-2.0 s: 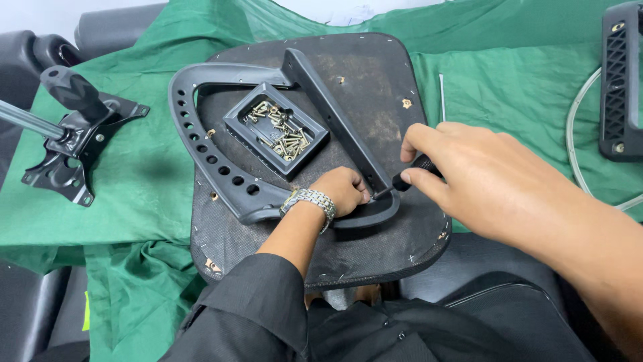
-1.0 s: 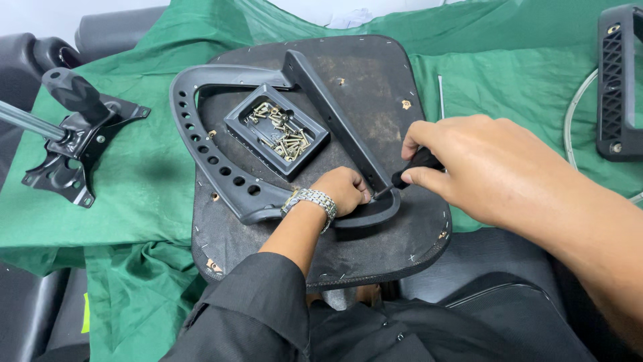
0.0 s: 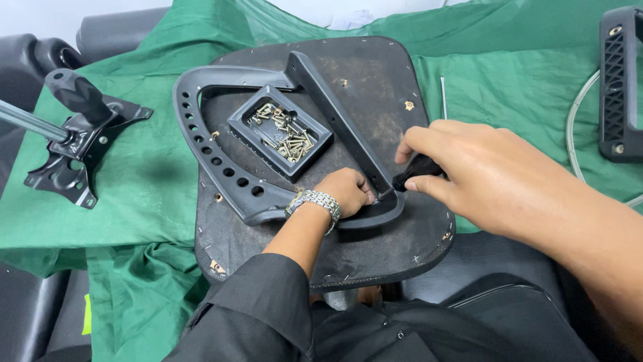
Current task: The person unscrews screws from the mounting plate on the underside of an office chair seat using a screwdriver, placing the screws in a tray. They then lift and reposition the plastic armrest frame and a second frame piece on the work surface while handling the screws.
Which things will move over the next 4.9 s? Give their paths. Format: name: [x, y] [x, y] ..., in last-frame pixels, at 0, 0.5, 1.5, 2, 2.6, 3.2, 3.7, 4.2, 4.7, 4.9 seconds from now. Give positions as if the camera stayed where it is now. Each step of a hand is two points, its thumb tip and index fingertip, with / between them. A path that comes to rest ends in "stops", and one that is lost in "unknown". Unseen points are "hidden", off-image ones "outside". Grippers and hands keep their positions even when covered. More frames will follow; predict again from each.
black plastic armrest frame with holes: [227, 171] [227, 171] [231, 181] [327, 207] [367, 183] [354, 186] [380, 160] [381, 155] [336, 152] [350, 148]
black-handled screwdriver: [405, 178] [432, 139] [442, 223] [430, 143] [449, 201] [439, 203] [450, 191] [450, 180] [322, 184] [345, 179]
black tray of screws: [280, 132] [280, 132] [280, 132] [302, 155] [315, 144] [302, 147] [314, 140] [311, 152] [298, 154] [298, 154]
left hand: [373, 200]/[368, 199] [373, 196]/[370, 194] [264, 175]/[253, 176] [344, 244]/[323, 195] [387, 204]/[352, 168] [246, 182]/[215, 184] [268, 191]/[251, 211] [292, 217]/[289, 254] [294, 203]/[282, 204] [295, 167]/[290, 169]
right hand: [414, 189]/[412, 161] [444, 143]/[450, 92] [352, 235]/[349, 208] [426, 156]/[415, 130] [396, 160]/[406, 108] [391, 161]/[399, 168] [385, 152]/[398, 130] [386, 156]/[394, 119] [330, 196]/[310, 176] [323, 243]/[315, 237]

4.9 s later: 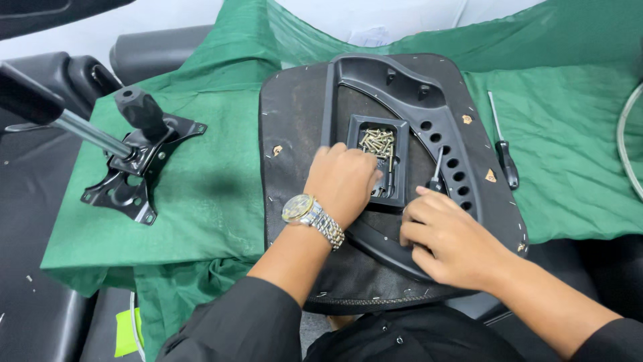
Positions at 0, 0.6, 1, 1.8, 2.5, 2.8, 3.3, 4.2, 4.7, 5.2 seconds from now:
black-handled screwdriver: [435, 182] [431, 185] [437, 171] [424, 174] [427, 137] [425, 161] [416, 166] [442, 169] [426, 187] [427, 172]
small metal screw: hidden hidden hidden [360, 149] [354, 151] [338, 142] [334, 147] [364, 161] [362, 180] [340, 150]
left hand: [375, 174]/[367, 177] [368, 164]/[366, 162] [366, 162]/[363, 160] [358, 150]/[357, 146] [347, 145]/[350, 155] [327, 132]/[335, 147] [329, 134]/[338, 155] [358, 150]/[359, 159] [368, 159]/[365, 169] [329, 141]/[342, 157]
right hand: [415, 247]/[409, 241] [404, 241]/[403, 239] [415, 229]/[416, 228] [435, 210]/[438, 185] [426, 152]/[429, 158] [439, 172]/[434, 157] [432, 178]/[429, 166] [466, 172]/[456, 172] [446, 201]/[437, 182] [451, 190]/[441, 173]

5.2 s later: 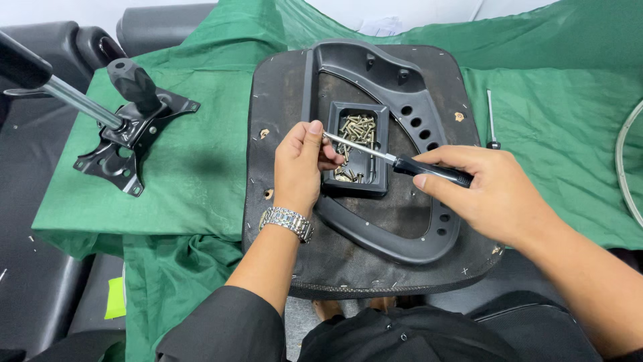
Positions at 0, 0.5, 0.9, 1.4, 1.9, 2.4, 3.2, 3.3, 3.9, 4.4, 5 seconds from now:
black plastic armrest frame with holes: [432, 144] [432, 144] [432, 144] [432, 144] [436, 155] [426, 142] [388, 86] [387, 86] [402, 86] [400, 83] [414, 126]
black-handled screwdriver: [404, 164] [411, 151] [416, 168] [404, 174] [423, 138] [392, 154] [335, 147] [334, 146] [322, 131] [306, 117] [287, 132]
small metal screw: [325, 134] [333, 142] [343, 151] [330, 142] [331, 151] [342, 192] hidden hidden hidden hidden hidden
left hand: [314, 122]/[326, 140] [328, 126]/[331, 151] [340, 136]/[337, 154] [324, 124]/[334, 142] [301, 156]/[300, 178] [323, 152]/[306, 168] [319, 148]/[311, 172] [319, 149]/[311, 172] [318, 150]/[310, 170] [309, 150]/[312, 172] [306, 150]/[311, 171]
right hand: [423, 184]/[418, 167] [435, 172]/[428, 143] [428, 178]/[425, 176] [434, 193]/[419, 174] [465, 140]/[484, 98] [402, 145]/[413, 104] [329, 148]/[331, 109] [328, 148]/[330, 109] [312, 138]/[313, 97] [292, 126]/[299, 111] [279, 140]/[278, 121]

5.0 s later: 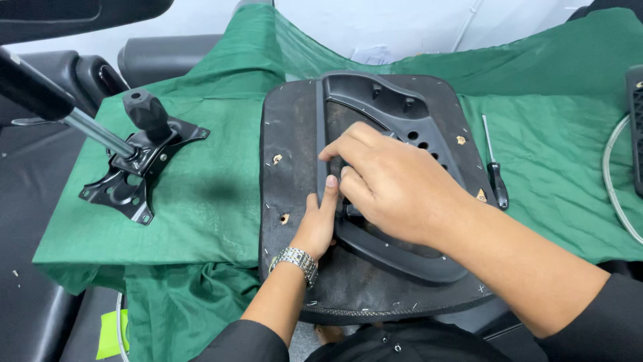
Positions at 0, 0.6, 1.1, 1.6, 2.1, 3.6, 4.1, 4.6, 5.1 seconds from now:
black plastic armrest frame with holes: [434, 154] [442, 164] [444, 162] [450, 176] [458, 169] [457, 172] [457, 178] stops
black-handled screwdriver: [339, 169] hidden hidden [337, 182] hidden hidden hidden hidden hidden
left hand: [331, 179]/[327, 198] [331, 178]/[336, 196] [332, 179]/[339, 203] [334, 183]/[343, 205] [337, 183]/[343, 206] [349, 188]/[349, 190] [339, 190]/[350, 216] [341, 193]/[351, 207] [338, 193]/[347, 218]
right hand: [334, 177]/[327, 157] [331, 175]/[340, 174] [338, 181]/[344, 168] [345, 195]/[334, 173] [348, 177]/[349, 149] [337, 207]/[317, 171] [342, 201]/[341, 161] [332, 206]/[315, 170] [344, 187]/[350, 166]

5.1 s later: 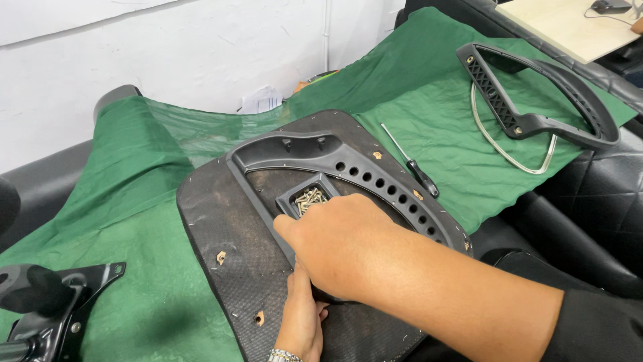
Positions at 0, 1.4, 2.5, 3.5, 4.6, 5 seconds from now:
black plastic armrest frame with holes: [391, 189] [389, 185] [397, 195] [357, 168] [383, 176] [380, 180]
black-handled screwdriver: hidden hidden hidden [310, 257] [355, 167] [367, 143]
left hand: [298, 256]/[316, 271] [299, 256]/[318, 269] [295, 256]/[318, 262] [276, 262]/[317, 263] [297, 265]/[311, 253] [328, 274]/[304, 263]
right hand: [310, 265]/[304, 239] [316, 270]/[281, 234] [315, 265]/[301, 237] [318, 269]/[287, 241] [332, 263]/[335, 233] [393, 129]/[375, 125]

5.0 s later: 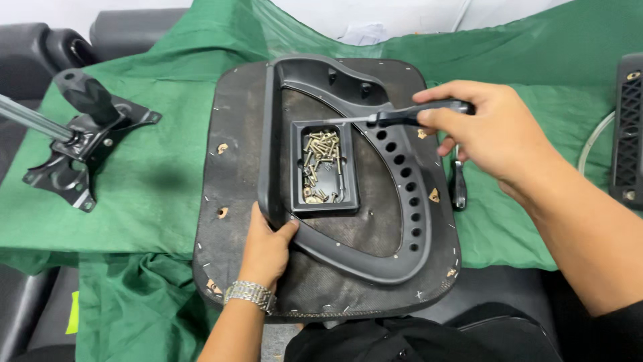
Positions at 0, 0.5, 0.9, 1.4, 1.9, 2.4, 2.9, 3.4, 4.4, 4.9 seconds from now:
black plastic armrest frame with holes: [404, 171] [411, 174] [409, 172] [407, 171] [447, 149] [515, 175] [566, 147] [507, 124] [502, 113] [430, 80]
black-handled screwdriver: [394, 118] [478, 151] [475, 167] [482, 171] stops
left hand: [296, 221]/[285, 199] [299, 220]/[286, 193] [296, 209]/[287, 200] [282, 186]/[281, 190] [312, 154]/[305, 169] [481, 149]/[449, 129] outside/[598, 82] [618, 257]/[611, 188] [493, 230]/[528, 213] [391, 198]/[411, 188]
right hand: [428, 117]/[418, 103] [500, 168]/[485, 161] [481, 190]/[487, 176] [470, 174]/[462, 166] [441, 165]/[439, 159] [478, 201]/[482, 190] [499, 190]/[487, 186] [537, 188]/[514, 194] [630, 165]/[613, 177] [535, 175]/[542, 171]

